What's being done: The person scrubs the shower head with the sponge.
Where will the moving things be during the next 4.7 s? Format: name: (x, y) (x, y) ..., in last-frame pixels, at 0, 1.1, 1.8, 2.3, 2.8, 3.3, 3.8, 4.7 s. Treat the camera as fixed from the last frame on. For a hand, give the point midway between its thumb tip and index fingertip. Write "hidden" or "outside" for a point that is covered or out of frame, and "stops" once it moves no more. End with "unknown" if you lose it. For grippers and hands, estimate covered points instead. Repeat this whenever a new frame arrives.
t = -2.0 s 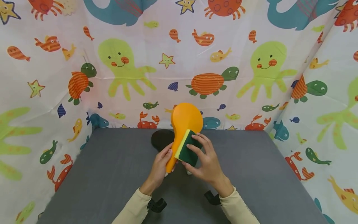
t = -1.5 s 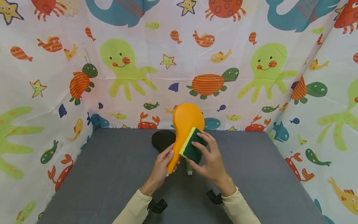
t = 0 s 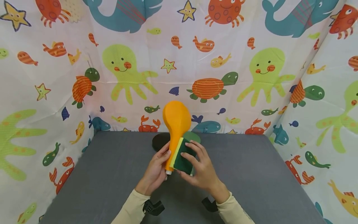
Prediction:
orange shower head: (176, 131) (181, 132) (179, 131) (182, 130) (183, 132) (182, 134) stops
green and yellow sponge: (184, 156) (187, 154) (185, 157) (189, 156) (190, 158) (190, 160) (191, 161) (189, 164)
left hand: (174, 144) (177, 147) (175, 146) (179, 146) (181, 151) (181, 152) stops
right hand: (181, 161) (185, 160) (182, 162) (187, 162) (189, 163) (189, 166) (190, 167) (188, 171)

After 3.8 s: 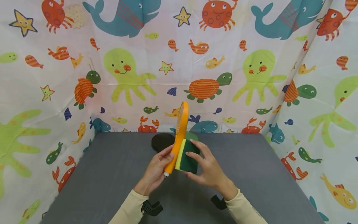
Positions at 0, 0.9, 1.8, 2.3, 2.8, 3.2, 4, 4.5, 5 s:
orange shower head: (181, 133) (179, 133) (180, 134) (181, 136) (182, 138) (182, 141) (183, 147) (183, 154) (183, 154)
green and yellow sponge: (188, 156) (186, 160) (186, 163) (187, 159) (187, 160) (191, 155) (201, 148) (207, 147) (207, 149)
left hand: (177, 149) (176, 149) (177, 148) (177, 150) (178, 152) (178, 155) (177, 160) (176, 166) (176, 167)
right hand: (187, 162) (185, 166) (184, 169) (186, 165) (186, 165) (190, 161) (200, 154) (207, 152) (206, 154)

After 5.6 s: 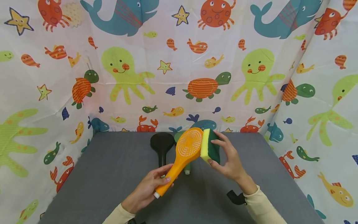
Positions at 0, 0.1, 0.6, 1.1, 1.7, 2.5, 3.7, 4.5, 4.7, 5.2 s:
orange shower head: (183, 157) (183, 158) (182, 158) (179, 149) (177, 145) (178, 148) (180, 152) stops
green and yellow sponge: (210, 146) (212, 146) (211, 146) (204, 145) (198, 148) (201, 146) (197, 149) (203, 143) (200, 145) (200, 145)
left hand: (175, 169) (175, 170) (174, 171) (176, 164) (174, 159) (174, 162) (176, 164) stops
right hand: (211, 150) (213, 149) (213, 148) (203, 150) (196, 152) (198, 150) (194, 154) (200, 148) (198, 150) (197, 150)

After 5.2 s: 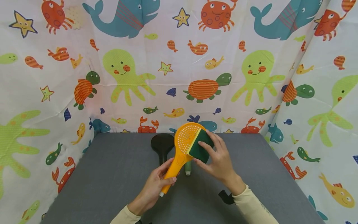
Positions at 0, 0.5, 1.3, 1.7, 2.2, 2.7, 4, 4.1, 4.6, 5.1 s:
orange shower head: (182, 154) (183, 155) (184, 155) (185, 156) (185, 157) (186, 158) (189, 160) (189, 160) (189, 160) (185, 153)
left hand: (178, 166) (179, 167) (180, 168) (181, 169) (181, 169) (182, 169) (186, 170) (186, 170) (185, 169) (182, 166)

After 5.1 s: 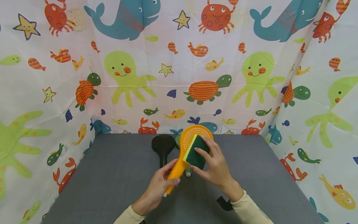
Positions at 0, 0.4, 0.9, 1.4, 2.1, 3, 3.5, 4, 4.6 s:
orange shower head: (185, 155) (185, 154) (183, 152) (183, 150) (182, 149) (181, 148) stops
green and yellow sponge: (196, 152) (201, 151) (202, 152) (195, 154) (189, 158) (190, 156) (187, 158) (183, 164) (180, 171)
left hand: (182, 167) (180, 166) (179, 164) (179, 162) (179, 163) (177, 159) (176, 155) stops
right hand: (194, 157) (199, 156) (201, 155) (193, 159) (187, 163) (188, 161) (185, 163) (181, 170) (177, 176)

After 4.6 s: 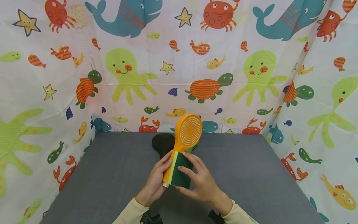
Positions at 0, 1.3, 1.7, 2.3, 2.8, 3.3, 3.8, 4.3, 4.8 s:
green and yellow sponge: (181, 170) (184, 166) (182, 169) (183, 170) (190, 160) (197, 154) (205, 150) (211, 148) (205, 153)
left hand: (175, 153) (174, 153) (176, 154) (177, 154) (178, 155) (176, 156) (175, 159) (175, 163) (175, 164)
right hand: (178, 176) (182, 172) (181, 174) (182, 175) (189, 166) (196, 159) (204, 154) (210, 151) (203, 157)

